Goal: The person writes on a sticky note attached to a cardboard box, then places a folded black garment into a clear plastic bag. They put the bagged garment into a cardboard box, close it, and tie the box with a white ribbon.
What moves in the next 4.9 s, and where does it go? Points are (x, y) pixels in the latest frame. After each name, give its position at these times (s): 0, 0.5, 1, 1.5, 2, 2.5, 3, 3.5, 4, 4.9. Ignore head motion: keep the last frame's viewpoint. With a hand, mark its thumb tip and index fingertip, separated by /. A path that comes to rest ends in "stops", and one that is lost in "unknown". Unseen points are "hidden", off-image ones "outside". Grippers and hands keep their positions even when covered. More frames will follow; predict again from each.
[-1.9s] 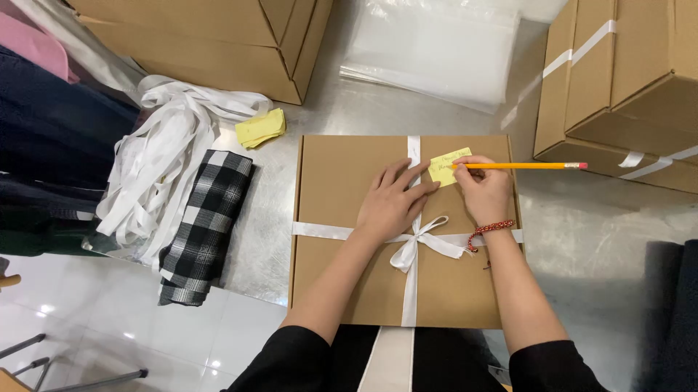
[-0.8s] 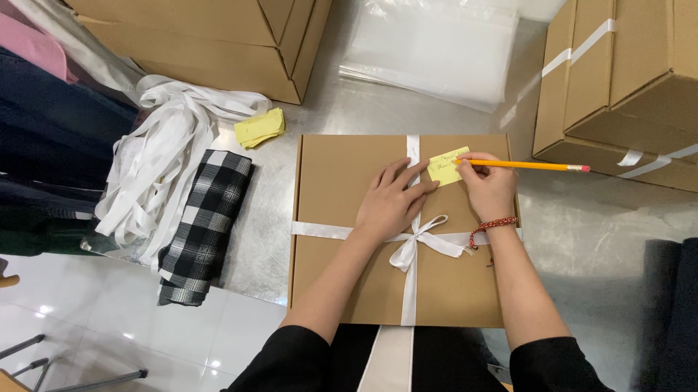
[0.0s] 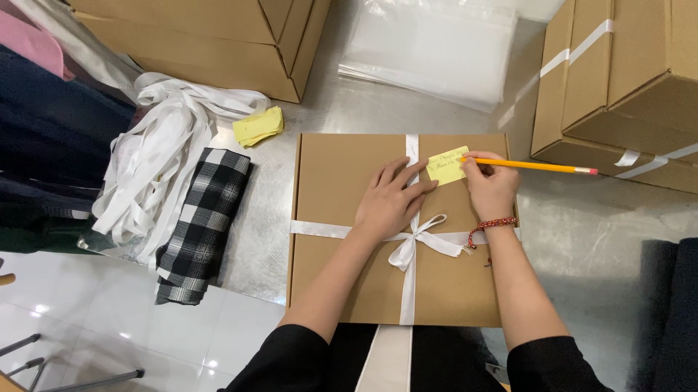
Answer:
yellow pencil: (528, 166) (530, 166) (535, 165) (542, 168) (532, 194) (443, 181) (392, 164) (183, 209) (176, 209) (176, 209)
yellow sticky note with writing: (448, 166) (448, 166) (448, 166) (448, 166) (452, 169) (446, 181) (440, 189) (436, 190) (436, 189) (439, 177)
left hand: (422, 196)/(430, 187) (424, 195)/(432, 187) (424, 196)/(432, 188) (423, 198)/(432, 189) (422, 199)/(434, 187) (412, 199)/(428, 174) (367, 197)/(374, 203) (169, 239)/(178, 223) (294, 178)/(293, 164) (416, 198)/(419, 171)
right hand: (470, 161)/(466, 157) (470, 162)/(466, 156) (473, 163)/(470, 157) (480, 162)/(476, 157) (490, 158)/(486, 148) (467, 173)/(463, 157) (450, 179)/(489, 132) (455, 180)/(458, 153) (444, 204)/(429, 192) (438, 199)/(429, 177)

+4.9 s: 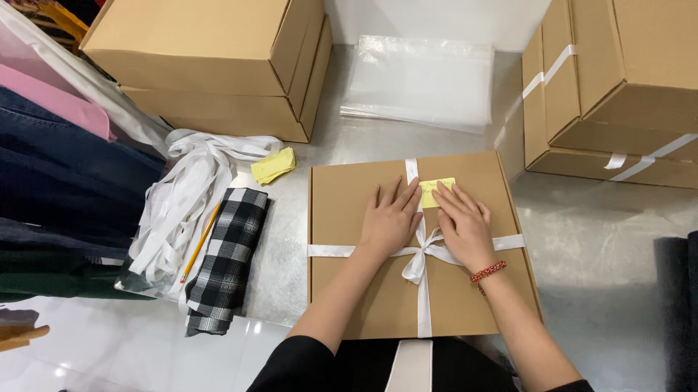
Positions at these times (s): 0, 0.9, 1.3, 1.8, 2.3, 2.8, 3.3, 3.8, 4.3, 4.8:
cardboard box tied with white ribbon: (419, 244) (422, 248) (419, 247) (436, 217) outside outside outside outside outside outside
yellow sticky note with writing: (438, 193) (441, 194) (441, 194) (463, 147) outside outside outside outside outside hidden
left hand: (421, 215)/(420, 190) (334, 219)/(311, 194) (319, 244)/(326, 236) (320, 206)/(321, 208) outside outside outside outside/(688, 0) (586, 127)/(581, 107) (336, 133)/(332, 124)
right hand: (441, 214)/(430, 194) (516, 240)/(519, 234) (524, 295)/(513, 287) (569, 286)/(552, 255) outside outside outside outside (632, 119)/(685, 106) (423, 159)/(423, 141)

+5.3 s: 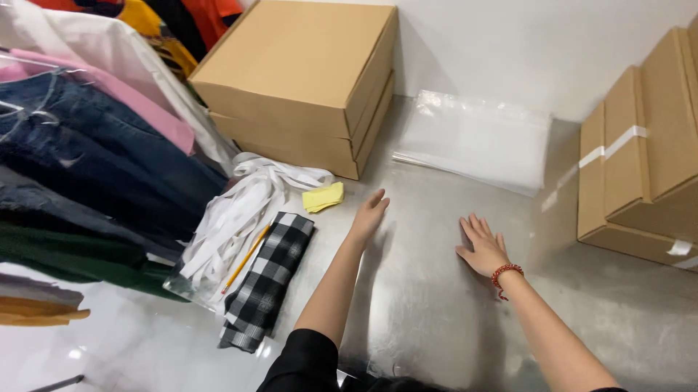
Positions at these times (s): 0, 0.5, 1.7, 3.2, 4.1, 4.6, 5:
clear plastic zip bag: (476, 142) (476, 142) (495, 170) (468, 286) (466, 280) (468, 288) (469, 287)
left hand: (389, 197)/(383, 190) (410, 168)/(391, 155) (420, 137)/(413, 98) (409, 289)/(380, 263) (387, 337)/(380, 316) (404, 333)/(401, 329) (410, 325)/(402, 327)
right hand: (456, 247)/(460, 219) (526, 198)/(548, 195) (589, 162)/(595, 158) (590, 353)/(581, 360) (399, 368)/(398, 354) (405, 341)/(402, 331) (417, 331)/(417, 330)

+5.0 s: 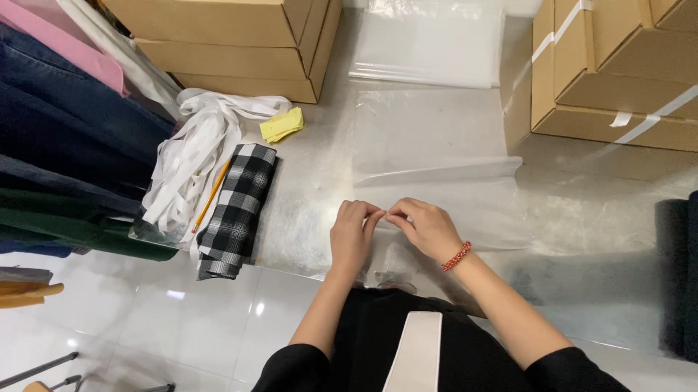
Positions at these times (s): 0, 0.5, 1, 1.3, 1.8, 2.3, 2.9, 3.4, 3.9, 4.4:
clear plastic zip bag: (436, 169) (432, 153) (442, 153) (442, 152) (456, 159) (453, 169) (466, 176) (471, 178) (480, 139) (443, 115)
left hand: (384, 212)/(377, 217) (364, 192)/(359, 199) (367, 182)/(366, 186) (364, 186)/(362, 191) (403, 181)/(400, 194) (485, 222)/(484, 206) (466, 237)/(464, 234) (486, 230)/(482, 229) (493, 208)/(496, 209) (444, 156)/(454, 154)
right hand: (391, 218)/(392, 218) (488, 207)/(490, 207) (547, 195)/(547, 197) (561, 199)/(557, 201) (584, 196)/(576, 195) (585, 212)/(574, 214) (605, 218)/(611, 215) (442, 225)/(454, 221) (410, 115)/(428, 51) (418, 180)/(416, 176)

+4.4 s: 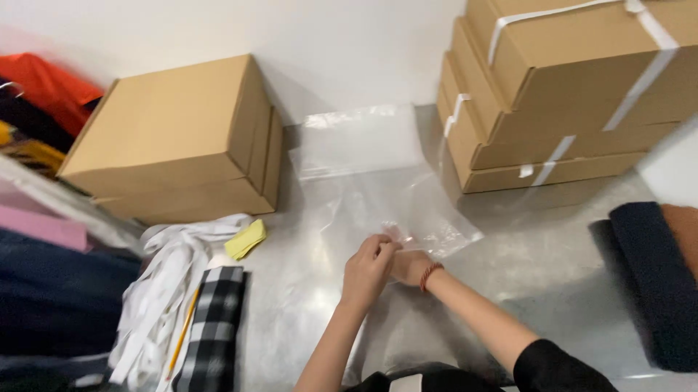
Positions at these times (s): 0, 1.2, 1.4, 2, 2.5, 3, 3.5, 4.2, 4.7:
clear plastic zip bag: (384, 207) (396, 199) (391, 205) (388, 211) (396, 218) (409, 224) (419, 229) (393, 218) (396, 228)
folded black garment: (658, 283) (656, 277) (626, 280) (486, 290) (425, 229) (411, 228) (409, 233) (365, 175) (368, 174)
left hand: (390, 252)/(397, 249) (406, 259)/(425, 243) (403, 258)/(422, 238) (400, 264)/(422, 235) (420, 279)/(442, 258) (412, 299)/(400, 299) (409, 315)/(380, 293) (370, 308)/(350, 278) (350, 313)/(333, 286)
right hand: (383, 264)/(381, 260) (627, 286)/(673, 270) (614, 285)/(624, 276) (473, 299)/(468, 272) (436, 236)/(429, 246) (401, 228)/(440, 214) (395, 258)/(429, 220) (339, 197)/(347, 177) (398, 183)/(414, 161)

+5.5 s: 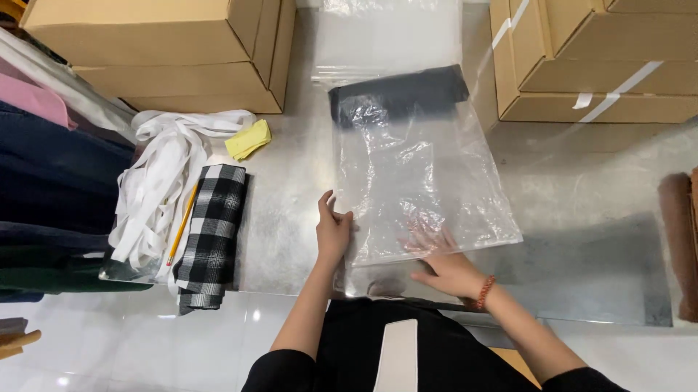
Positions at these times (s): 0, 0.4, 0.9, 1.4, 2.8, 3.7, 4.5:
clear plastic zip bag: (414, 169) (402, 181) (393, 185) (391, 178) (399, 182) (396, 184) (396, 176)
left hand: (348, 215)/(330, 194) (328, 227)/(305, 193) (379, 158)/(371, 126) (348, 169)/(335, 149) (362, 214)/(352, 192) (476, 244)/(472, 239) (412, 225)/(404, 227)
right hand: (406, 278)/(398, 244) (446, 201)/(437, 184) (385, 161)/(383, 132) (434, 158)/(444, 140) (471, 217)/(475, 202) (481, 236)/(479, 232) (498, 189)/(495, 192)

